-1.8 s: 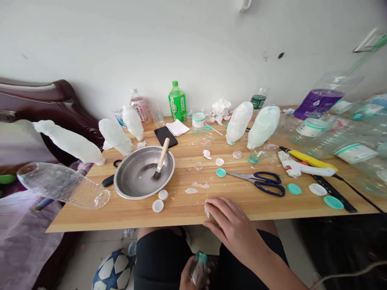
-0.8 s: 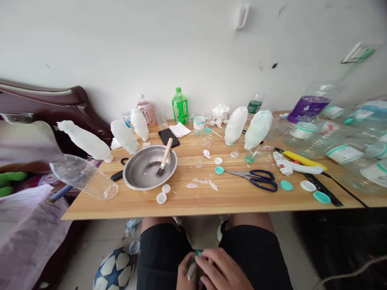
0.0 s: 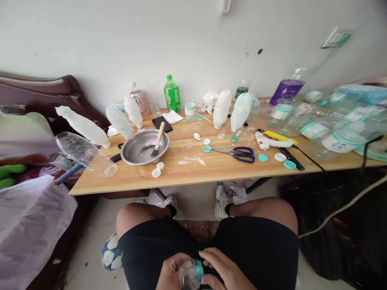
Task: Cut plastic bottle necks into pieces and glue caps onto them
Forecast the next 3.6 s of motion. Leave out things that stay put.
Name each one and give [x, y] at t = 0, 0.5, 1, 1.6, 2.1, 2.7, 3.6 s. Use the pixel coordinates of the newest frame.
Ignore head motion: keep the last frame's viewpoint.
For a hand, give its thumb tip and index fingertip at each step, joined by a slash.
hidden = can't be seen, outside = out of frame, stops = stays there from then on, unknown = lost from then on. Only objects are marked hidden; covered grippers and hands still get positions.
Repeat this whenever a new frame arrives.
clear bottle neck piece with green top: [191, 274] [193, 277] [190, 240] [198, 221] [196, 226] [204, 221] [200, 216]
left hand: [197, 266]/[195, 274] [200, 261]/[196, 269] [193, 227]/[192, 234] [181, 230]/[187, 226] [199, 235]/[198, 233] [197, 237]/[198, 219] [191, 211]/[193, 197]
right hand: [206, 278]/[196, 262] [206, 280]/[196, 267] [203, 236]/[199, 227] [211, 226]/[206, 213] [214, 227]/[207, 215] [211, 238]/[206, 238] [212, 212]/[202, 195]

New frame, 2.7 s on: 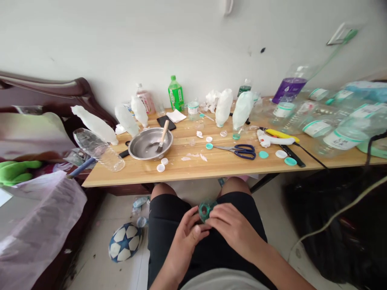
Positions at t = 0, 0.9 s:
clear bottle neck piece with green top: [205, 212] [201, 205]
left hand: [198, 224]/[199, 210] [193, 201]/[195, 188]
right hand: [211, 227]/[207, 227] [212, 202]/[202, 185]

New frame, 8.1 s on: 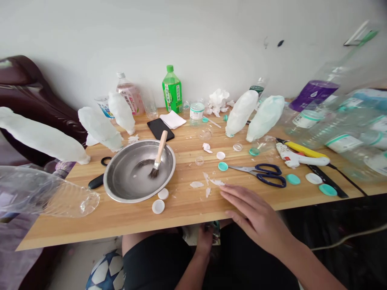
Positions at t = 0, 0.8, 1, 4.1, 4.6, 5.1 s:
clear bottle neck piece with green top: [213, 234] hidden hidden [210, 231] [207, 232] [204, 230]
right hand: [230, 212]/[219, 197] [160, 180]/[165, 195] [160, 180]/[167, 191] [217, 230]/[214, 223] [213, 238]/[209, 229] [214, 233]/[206, 225]

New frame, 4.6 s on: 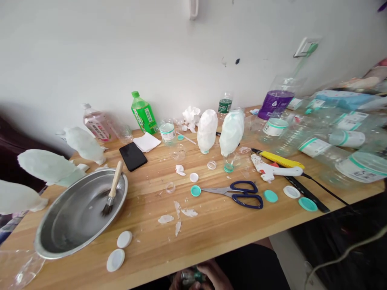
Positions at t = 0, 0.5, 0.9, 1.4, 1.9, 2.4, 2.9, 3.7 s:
clear bottle neck piece with green top: [192, 277] [187, 276] [185, 275] [185, 275] [186, 274] [184, 277] outside outside
right hand: [200, 284]/[194, 272] [198, 280]/[188, 270] [271, 238]/[263, 212] [256, 181]/[259, 185] [259, 184]/[257, 186] [277, 168]/[266, 167] outside outside

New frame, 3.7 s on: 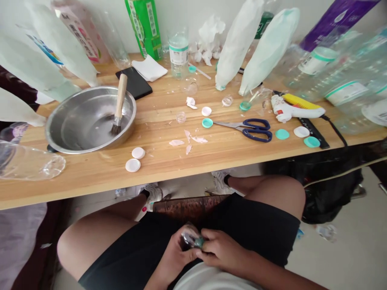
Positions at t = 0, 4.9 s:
left hand: [202, 252]/[198, 243] [140, 230]/[145, 229]
right hand: [198, 253]/[201, 257] [167, 198]/[169, 195]

